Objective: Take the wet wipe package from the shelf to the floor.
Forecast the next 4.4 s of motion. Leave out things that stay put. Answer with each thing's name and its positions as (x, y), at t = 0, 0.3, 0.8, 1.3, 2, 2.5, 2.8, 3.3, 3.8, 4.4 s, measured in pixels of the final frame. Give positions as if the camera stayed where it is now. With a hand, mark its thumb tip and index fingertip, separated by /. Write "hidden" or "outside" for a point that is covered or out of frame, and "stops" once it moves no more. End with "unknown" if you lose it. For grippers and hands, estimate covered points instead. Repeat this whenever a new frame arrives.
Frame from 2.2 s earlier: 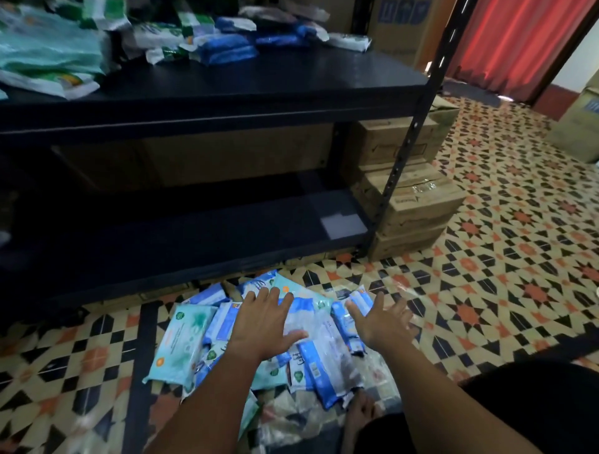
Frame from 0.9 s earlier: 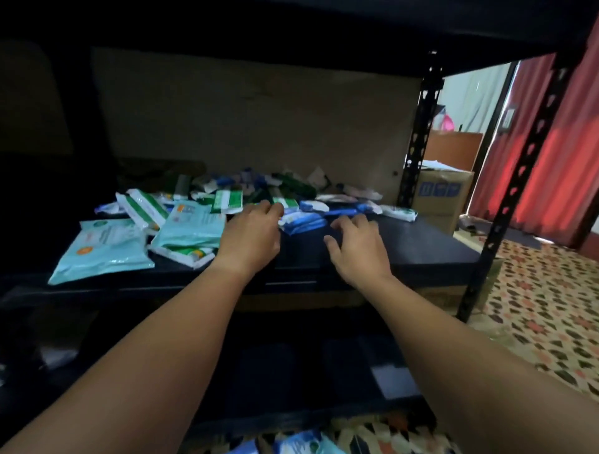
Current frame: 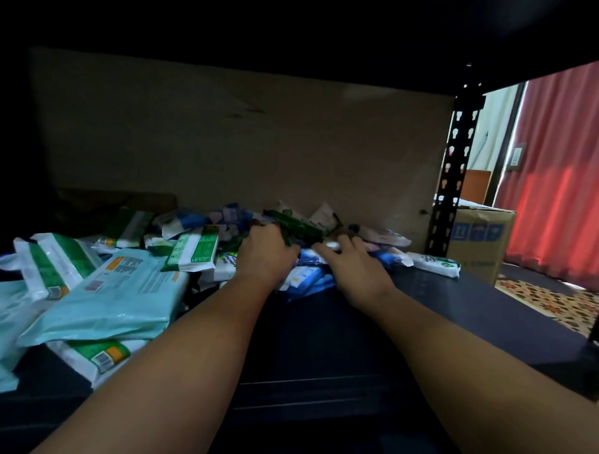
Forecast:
bunch of small green-white wipes packs: (239, 262) (237, 265) (246, 260) (275, 250) (272, 423) outside outside outside outside hidden
bunch of small blue-white wipes packs: (323, 253) (325, 253) (334, 251) (351, 244) outside outside outside outside hidden hidden
left hand: (299, 247)/(280, 241) (295, 248)/(277, 237) (284, 254)/(283, 240) (306, 236)/(302, 234) (357, 448)/(339, 375) outside outside outside outside outside
right hand: (339, 271)/(315, 241) (343, 267)/(322, 238) (361, 273)/(334, 239) (376, 263)/(355, 230) (484, 446)/(439, 375) outside outside outside outside outside/(207, 434)

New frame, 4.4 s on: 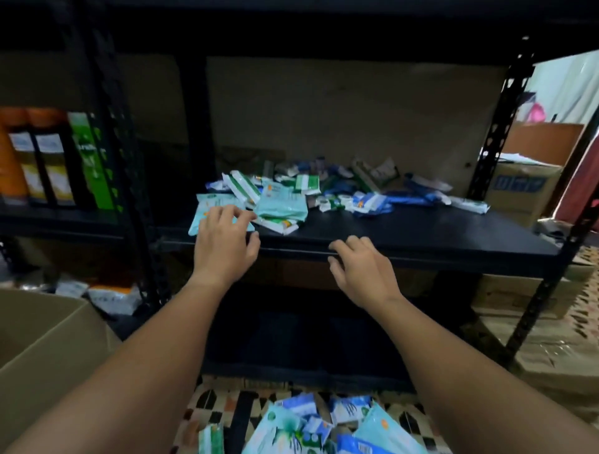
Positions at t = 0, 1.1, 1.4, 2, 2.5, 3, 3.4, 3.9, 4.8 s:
large teal wipes pack: (217, 208) (214, 215) (204, 216) (200, 208) (243, 234) (270, 350) (241, 413) outside outside
large teal wipes pack with orange label: (282, 202) (278, 195) (277, 190) (282, 190) (325, 225) (342, 343) (322, 405) outside outside
left hand: (254, 233)/(249, 217) (245, 209)/(216, 209) (237, 207)/(202, 207) (240, 206)/(197, 198) (277, 253)/(243, 228) (291, 390)/(265, 356) (267, 449)/(239, 419) (259, 441)/(248, 424) (331, 217)/(318, 193)
right hand: (332, 258)/(334, 248) (260, 202)/(270, 189) (266, 182)/(270, 179) (283, 187)/(273, 176) (322, 255)/(312, 230) (349, 399)/(339, 364) outside/(315, 427) outside/(327, 451) (377, 230)/(390, 211)

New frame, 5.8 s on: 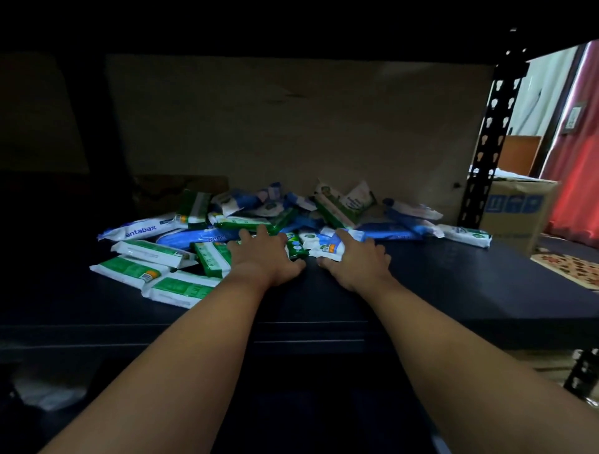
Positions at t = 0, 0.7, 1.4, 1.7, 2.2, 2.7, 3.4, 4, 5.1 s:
small green-white wipes pack: (271, 243) (271, 240) (269, 261) (257, 397) outside outside outside hidden hidden
small blue wipes packs with orange mark: (332, 245) (333, 244) (370, 261) (391, 402) outside outside outside stops
left hand: (307, 263)/(284, 239) (295, 252)/(285, 252) (302, 286)/(300, 257) (304, 418)/(308, 366) outside outside outside (171, 341)/(165, 301) (161, 279)/(166, 247)
right hand: (317, 258)/(338, 231) (319, 257)/(341, 233) (337, 287)/(361, 234) (352, 424)/(376, 336) outside outside outside (290, 341)/(303, 332) (183, 290)/(209, 264)

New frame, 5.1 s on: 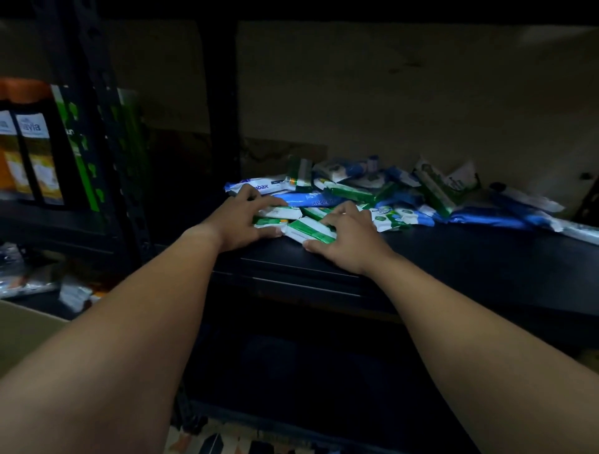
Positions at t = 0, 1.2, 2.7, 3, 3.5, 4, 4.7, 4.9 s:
pair of green-striped wipes packs: (271, 217) (417, 373) outside stops
pair of green-striped wipes packs: (314, 227) outside hidden hidden hidden hidden hidden hidden
bunch of green and white wipes packs: (445, 184) (445, 184) (445, 184) (445, 184) (445, 184) (445, 184) (447, 175) (456, 169)
bunch of light blue and white wipes packs: (524, 204) (524, 204) (524, 204) (524, 204) (524, 204) (524, 204) (527, 198) (534, 191)
left hand: (282, 231)/(285, 204) (420, 389)/(402, 329) outside outside (501, 243)/(491, 226) (475, 205)/(467, 170) (466, 184)/(460, 159) (468, 180)/(469, 156)
right hand: (303, 242)/(320, 224) (486, 428)/(515, 379) outside outside (575, 274)/(588, 264) (527, 216)/(554, 182) (525, 212)/(524, 185) (532, 203)/(532, 175)

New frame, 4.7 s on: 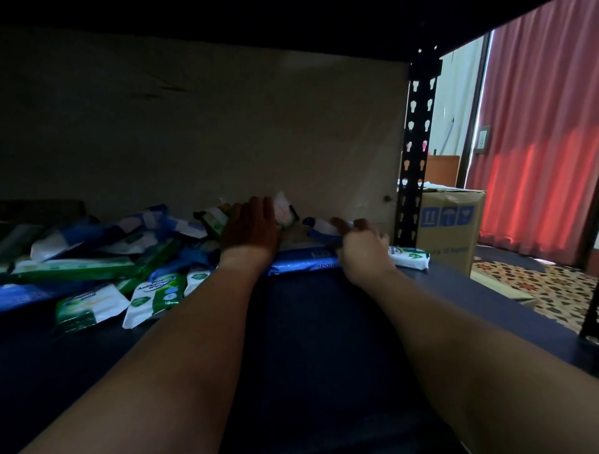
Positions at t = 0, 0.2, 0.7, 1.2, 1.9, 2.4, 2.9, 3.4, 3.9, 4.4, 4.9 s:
bunch of green and white wipes packs: (251, 217) (253, 210) (227, 220) outside hidden hidden hidden hidden hidden hidden hidden
bunch of light blue and white wipes packs: (337, 230) (336, 223) (353, 223) outside outside hidden hidden hidden hidden hidden hidden
large blue wipes pack: (302, 261) (302, 261) (302, 261) (302, 261) (302, 261) (302, 261) (302, 261) (302, 261) (324, 257) (322, 255) (330, 235)
small white wipes pack with green logo: (408, 258) (408, 258) (408, 258) (408, 258) (408, 258) (408, 258) (408, 258) (408, 258) (388, 255) (386, 255) (389, 239)
left hand: (276, 225)/(265, 196) (273, 221)/(267, 192) (280, 247)/(257, 184) outside/(116, 390) unknown
right hand: (340, 247)/(333, 217) (340, 237)/(333, 205) (356, 245)/(354, 204) outside outside unknown

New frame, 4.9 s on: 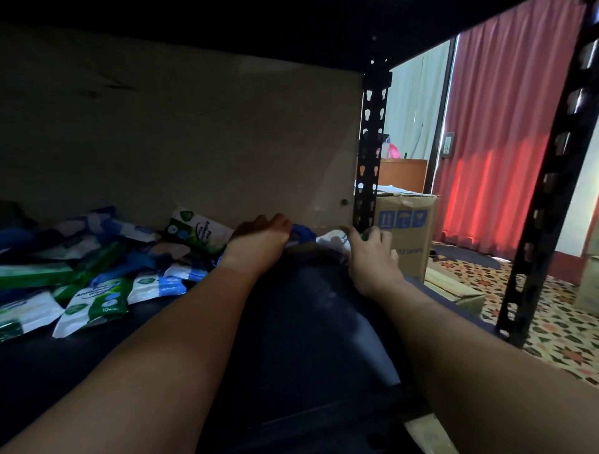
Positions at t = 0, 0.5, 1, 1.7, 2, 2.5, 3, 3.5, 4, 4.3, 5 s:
large blue wipes pack: (281, 239) (232, 232) hidden hidden hidden hidden hidden hidden hidden hidden hidden
small white wipes pack with green logo: (341, 242) (352, 223) (374, 327) hidden outside outside hidden hidden hidden hidden hidden
small white and green wipes pack: (199, 231) (199, 231) (199, 231) (199, 231) (199, 231) (199, 231) (199, 231) (199, 231) (199, 231) (199, 231) (244, 276)
left hand: (284, 236)/(283, 229) (248, 234)/(261, 223) (86, 337)/(162, 249) unknown
right hand: (353, 255)/(345, 226) (373, 257)/(355, 199) (385, 331)/(364, 232) outside outside outside outside outside (178, 334)/(211, 296) (142, 294)/(196, 257) (185, 280)/(191, 272)

